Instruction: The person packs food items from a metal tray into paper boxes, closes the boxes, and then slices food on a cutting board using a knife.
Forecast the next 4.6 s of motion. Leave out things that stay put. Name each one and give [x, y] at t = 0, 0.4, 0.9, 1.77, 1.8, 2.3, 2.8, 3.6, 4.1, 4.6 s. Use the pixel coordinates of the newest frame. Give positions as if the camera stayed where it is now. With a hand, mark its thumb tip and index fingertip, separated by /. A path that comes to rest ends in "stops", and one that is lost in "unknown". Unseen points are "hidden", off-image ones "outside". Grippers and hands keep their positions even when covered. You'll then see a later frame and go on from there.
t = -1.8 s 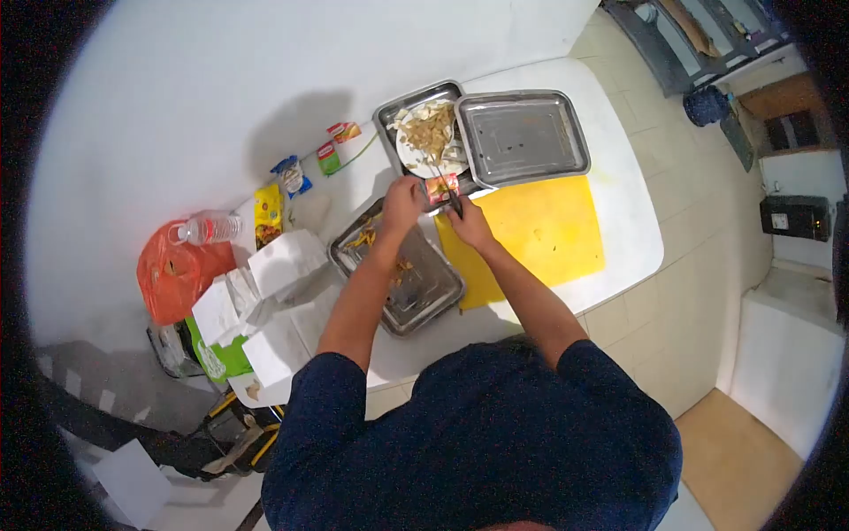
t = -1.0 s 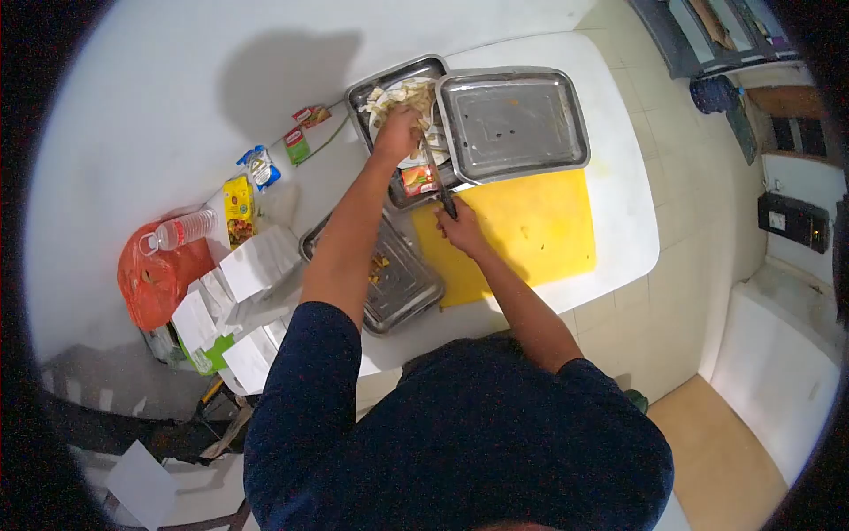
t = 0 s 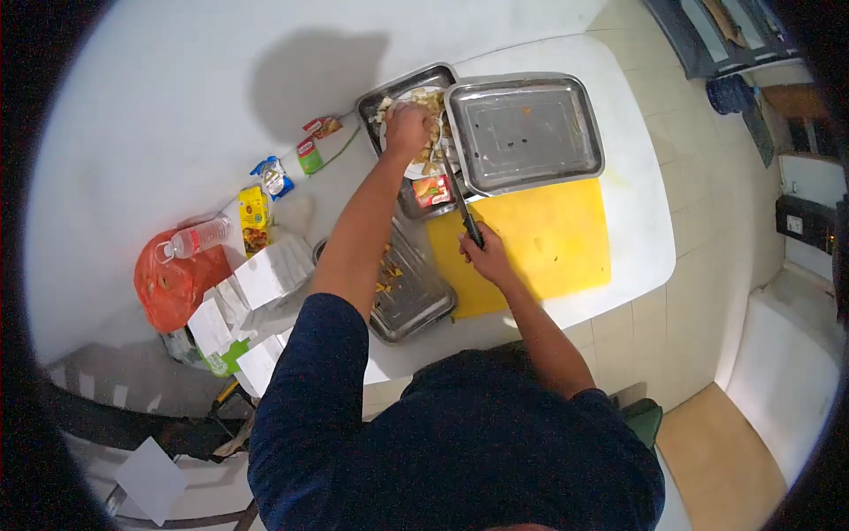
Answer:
black-handled kitchen knife: [460, 204] [463, 223] [481, 271] [520, 323] [523, 319] [587, 285] [577, 263] [571, 253] stops
small pale strip of food: hidden [418, 166] [440, 315] [487, 344] [489, 344] [536, 291] [557, 242] [559, 242] [557, 237] [555, 236]
left hand: [428, 125]/[426, 121] [421, 174]/[420, 167] [438, 319]/[440, 313] [483, 348]/[485, 340] [484, 349]/[487, 340] [533, 296]/[534, 290] [555, 242]/[553, 240] stops
right hand: [460, 237]/[468, 241] [465, 256]/[473, 257] [485, 303]/[494, 301] [522, 347]/[529, 344] [524, 345]/[532, 342] [590, 310]/[594, 308] [585, 287]/[589, 285] [581, 280]/[587, 274] stops

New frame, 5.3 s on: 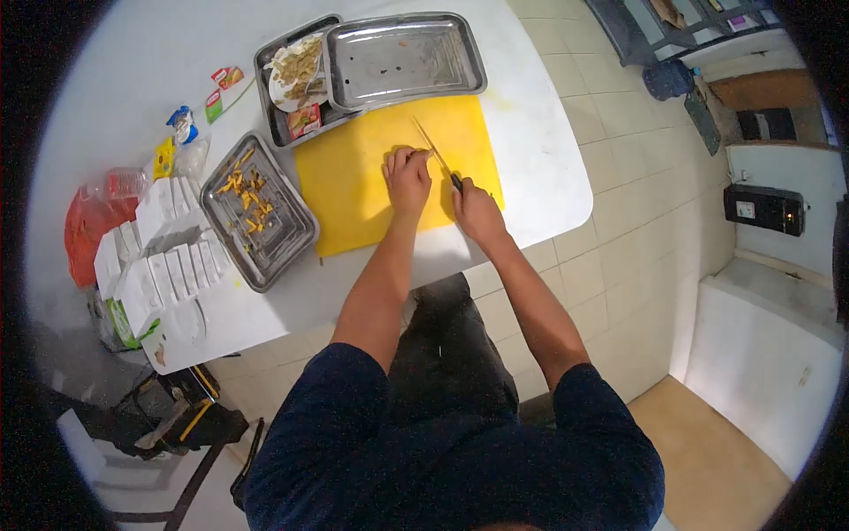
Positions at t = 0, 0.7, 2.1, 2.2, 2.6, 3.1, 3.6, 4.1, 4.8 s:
black-handled kitchen knife: [444, 165] [441, 168] [454, 186] [457, 183] stops
right hand: [454, 191]/[465, 192] [450, 193]/[462, 190] [470, 213]/[484, 212] [472, 211]/[485, 209] [468, 206]/[482, 204] [469, 202]/[482, 203] [472, 205]/[487, 207] [473, 204]/[487, 207] [469, 203]/[481, 203]

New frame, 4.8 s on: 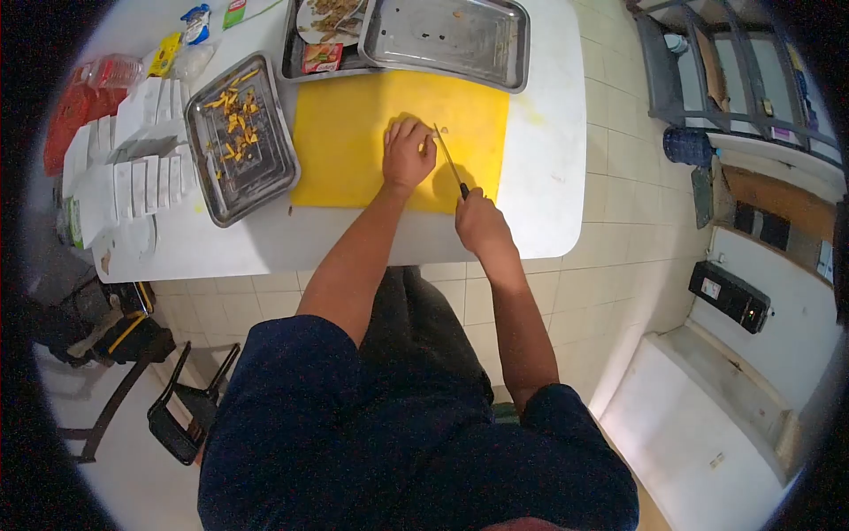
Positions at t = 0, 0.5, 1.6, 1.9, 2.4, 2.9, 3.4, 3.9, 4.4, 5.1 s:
black-handled kitchen knife: [455, 173] [452, 184] [450, 175] [447, 164] [452, 176] [445, 177] [438, 168] [439, 169] [440, 174] [442, 179]
right hand: [463, 203]/[474, 207] [458, 216]/[472, 217] [456, 205]/[467, 207] [453, 195]/[466, 197] [461, 210]/[470, 196] [454, 222]/[455, 183] [444, 218]/[447, 176] [446, 214]/[447, 174] [445, 219]/[449, 182] [448, 225]/[449, 188]

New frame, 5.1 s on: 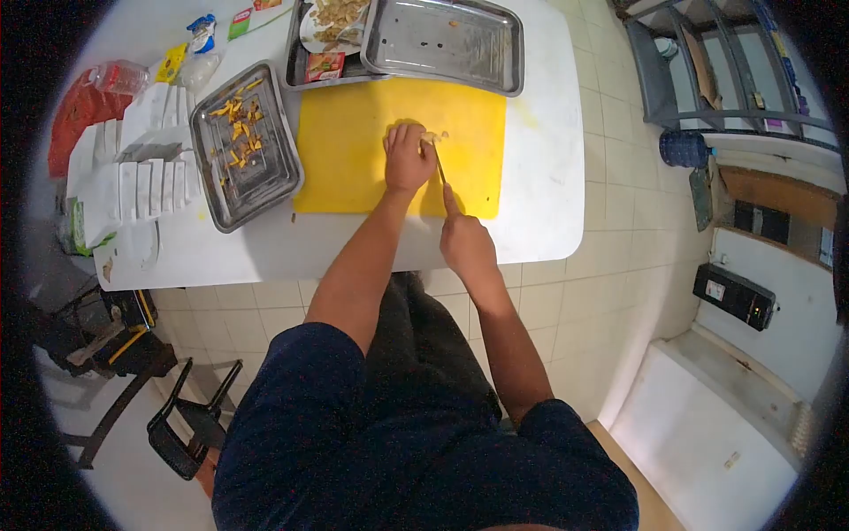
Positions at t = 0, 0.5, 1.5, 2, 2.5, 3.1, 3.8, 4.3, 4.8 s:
right hand: [452, 227]/[452, 191] [447, 222]/[449, 184] [449, 215]/[450, 179] [451, 215]/[450, 182] [451, 220]/[451, 183] [452, 210]/[450, 175] [454, 223]/[453, 185] stops

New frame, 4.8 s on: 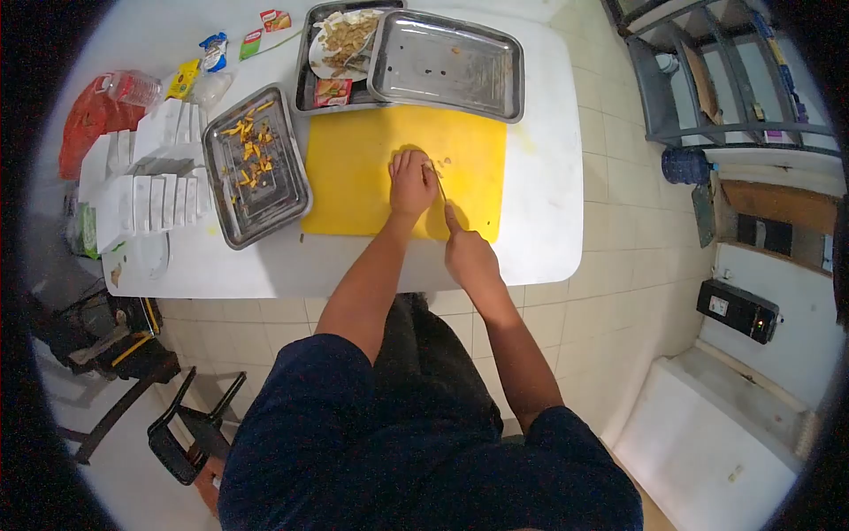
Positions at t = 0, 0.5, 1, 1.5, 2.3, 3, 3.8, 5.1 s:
left hand: [428, 170]/[426, 160] [426, 170]/[425, 162] [426, 167]/[425, 160] [426, 169]/[425, 162] [424, 168]/[422, 160] [424, 167]/[421, 160] [423, 167]/[421, 163] [416, 190]/[424, 163]

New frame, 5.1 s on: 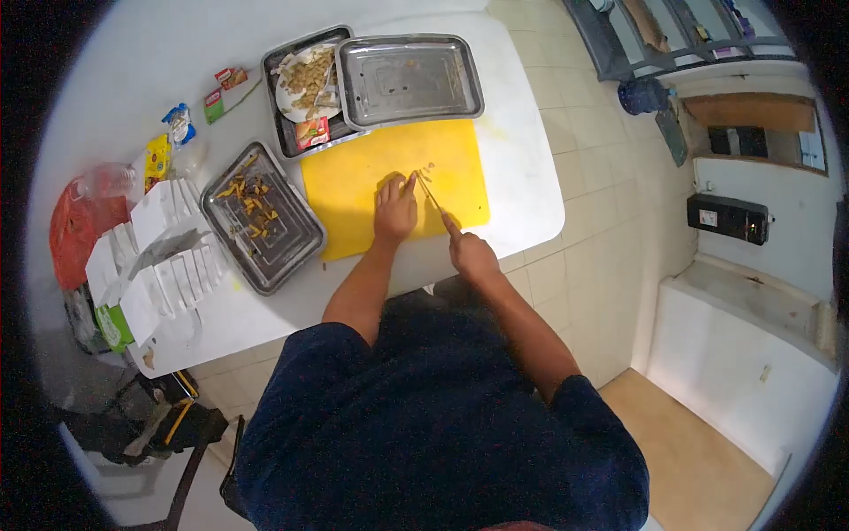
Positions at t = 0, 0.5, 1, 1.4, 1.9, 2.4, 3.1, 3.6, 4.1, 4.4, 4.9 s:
small pale strip of food: [415, 177] [413, 177] [415, 176] [414, 175] [413, 175] [412, 175] [411, 177] [409, 177] [401, 187] stops
right hand: [457, 245]/[449, 212] [457, 238]/[445, 208] [448, 224]/[437, 195] [445, 229]/[437, 200] [451, 238]/[443, 209] [447, 238]/[440, 208] [443, 241]/[437, 212] [446, 249]/[439, 218] [441, 242]/[436, 213] stops

